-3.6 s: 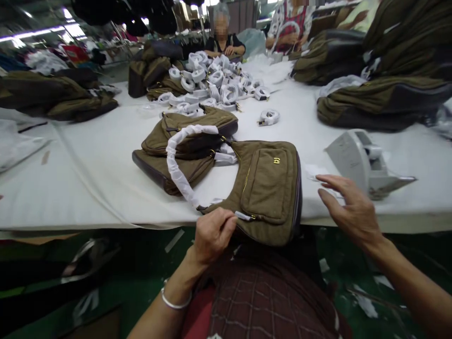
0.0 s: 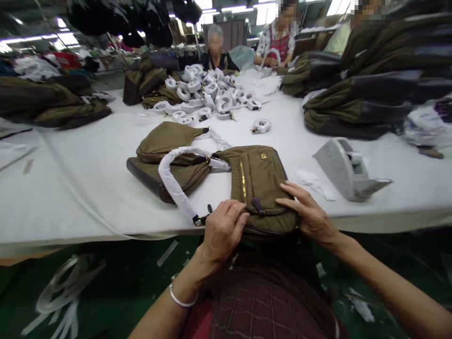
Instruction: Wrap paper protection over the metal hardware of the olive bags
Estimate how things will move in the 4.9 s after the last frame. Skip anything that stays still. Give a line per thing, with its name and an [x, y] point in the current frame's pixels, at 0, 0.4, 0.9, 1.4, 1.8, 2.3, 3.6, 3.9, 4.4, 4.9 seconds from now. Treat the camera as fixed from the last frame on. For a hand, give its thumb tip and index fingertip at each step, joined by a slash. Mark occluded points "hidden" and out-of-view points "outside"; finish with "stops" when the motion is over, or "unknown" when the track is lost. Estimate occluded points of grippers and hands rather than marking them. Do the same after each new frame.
small white paper piece: hidden hidden [322, 188] [328, 188] [309, 195] [238, 217] [233, 213] [235, 213] [235, 214] [246, 212]
left hand: [247, 217]/[248, 212] [260, 212]/[257, 201] [256, 218]/[248, 224] [248, 214]/[243, 215] [265, 221]/[266, 216] [240, 212]/[237, 214] [230, 212]/[232, 217] [231, 213]/[233, 217] [231, 213]/[232, 218] [244, 213]/[244, 213]
right hand: [293, 211]/[277, 204] [305, 208]/[288, 201] [328, 191]/[326, 191] [341, 188]/[334, 189] [317, 192]/[314, 195] [276, 202]/[270, 200] [255, 208]/[249, 208] [254, 208]/[249, 208] [254, 208]/[250, 208] [259, 213]/[250, 200]

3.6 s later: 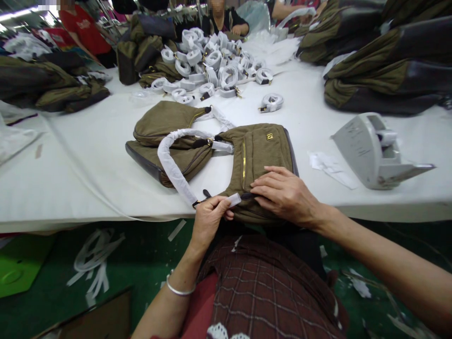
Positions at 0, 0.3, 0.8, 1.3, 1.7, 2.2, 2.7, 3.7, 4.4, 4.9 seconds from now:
small white paper piece: [234, 200] [236, 200] [236, 200] [248, 199] [261, 195] [252, 193] [250, 195] [253, 204] [258, 199] [257, 199]
left hand: [231, 199]/[233, 204] [232, 199]/[234, 204] [232, 200]/[233, 204] [247, 200]/[246, 200] [259, 196]/[259, 197] [251, 199]/[250, 196] [250, 198]/[251, 198] [258, 204]/[252, 211] stops
right hand: [258, 196]/[252, 195] [258, 196]/[252, 195] [258, 195]/[253, 195] [263, 201]/[254, 186] [267, 201]/[258, 186] [259, 196]/[262, 194] [259, 194]/[257, 196] [263, 206]/[252, 203] [427, 158]/[423, 163] [423, 153]/[424, 156]

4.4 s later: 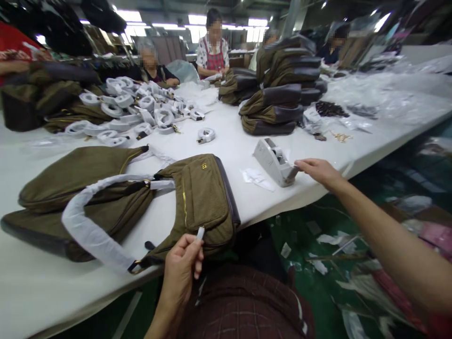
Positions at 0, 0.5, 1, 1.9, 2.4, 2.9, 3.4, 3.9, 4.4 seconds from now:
olive bag with white-wrapped handle: [202, 200] [201, 200] [201, 200] [196, 200] stops
small white paper piece: [201, 234] [200, 234] [199, 235] [194, 245] [195, 254] [195, 246] [190, 252] [186, 250] [182, 252]
left hand: [202, 237]/[199, 248] [202, 238]/[199, 246] [201, 238]/[198, 246] [203, 244]/[203, 253] [206, 250]/[207, 259] [201, 249]/[203, 255] [200, 248]/[201, 259] [195, 253]/[199, 257] [191, 247]/[192, 255]
right hand: [296, 163]/[296, 166] [293, 161]/[295, 162] [297, 175]/[300, 176] [196, 241]/[211, 245] [197, 241]/[214, 246] [201, 246]/[205, 247] [197, 244]/[198, 251] [203, 248]/[194, 235] [202, 248]/[191, 245]

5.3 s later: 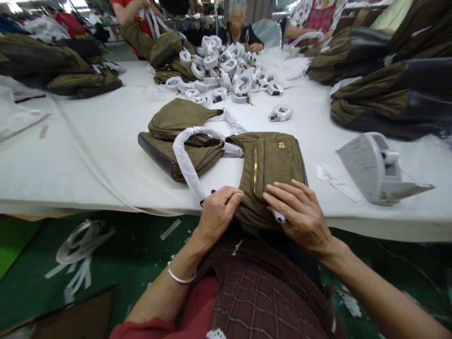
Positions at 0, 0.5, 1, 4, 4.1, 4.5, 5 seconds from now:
olive bag with white-wrapped handle: [273, 174] [272, 181] [280, 151] [284, 157] [292, 157] [285, 156] [290, 156]
left hand: [240, 196]/[243, 199] [230, 202]/[239, 205] [266, 193]/[270, 196] [269, 202]/[269, 201] [269, 205]/[270, 205] [273, 202]/[274, 207] [267, 198]/[270, 196]
right hand: [278, 207]/[267, 197] [292, 222]/[292, 209] [316, 173]/[322, 159] [271, 264]/[263, 263] [280, 239]/[277, 240] unknown

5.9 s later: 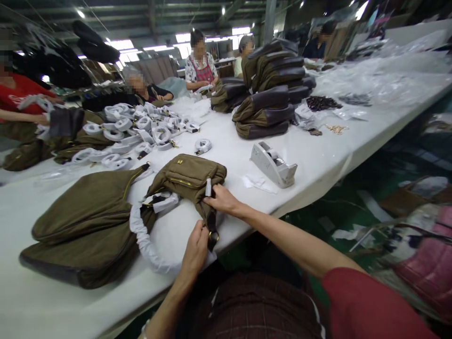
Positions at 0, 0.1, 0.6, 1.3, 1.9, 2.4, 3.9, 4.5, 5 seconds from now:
olive bag with white-wrapped handle: [189, 181] [181, 179] [196, 183] [195, 187] [195, 187] [200, 184] [202, 183] [202, 186] [198, 184]
small white paper piece: hidden hidden [248, 183] [243, 181] [193, 230] [195, 234] [221, 223] [209, 233] [211, 227]
left hand: [207, 226]/[211, 231] [207, 220]/[211, 224] [218, 230]/[221, 234] [210, 227]/[212, 219] [194, 231]/[193, 237] [193, 235]/[195, 238] [220, 225]/[220, 225] [208, 236]/[209, 239] [208, 234]/[210, 231]
right hand: [205, 200]/[208, 193] [203, 196]/[204, 189] [254, 180]/[254, 179] [247, 178]/[248, 182] [215, 221]/[212, 222] [217, 228]/[218, 230] [228, 229]/[215, 212] [215, 238]/[210, 229] [215, 238]/[206, 226]

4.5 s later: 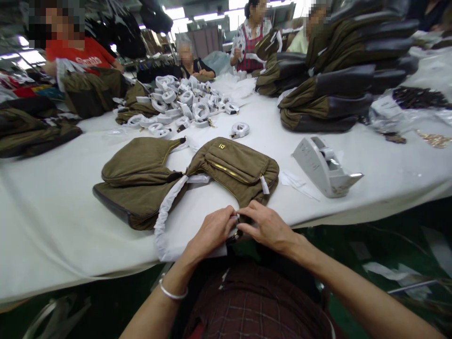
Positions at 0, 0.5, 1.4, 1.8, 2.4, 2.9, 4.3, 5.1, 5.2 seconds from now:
small white paper piece: [235, 218] [239, 213] [232, 219] [233, 220] [234, 222] [245, 228] [248, 225] [245, 216] [243, 216]
left hand: [234, 220]/[234, 223] [234, 218]/[237, 216] [231, 220]/[230, 226] [234, 222]/[233, 222] [235, 216]/[232, 220] [251, 233]/[245, 235] [252, 229]/[242, 232] [243, 218]/[237, 222] [241, 217]/[235, 220]
right hand: [241, 225]/[238, 214] [241, 224]/[234, 210] [238, 223]/[234, 218] [242, 220]/[238, 220] [237, 225]/[236, 219] [252, 230]/[243, 226] [360, 171]/[363, 172] [228, 250]/[227, 249] [224, 246]/[223, 248]

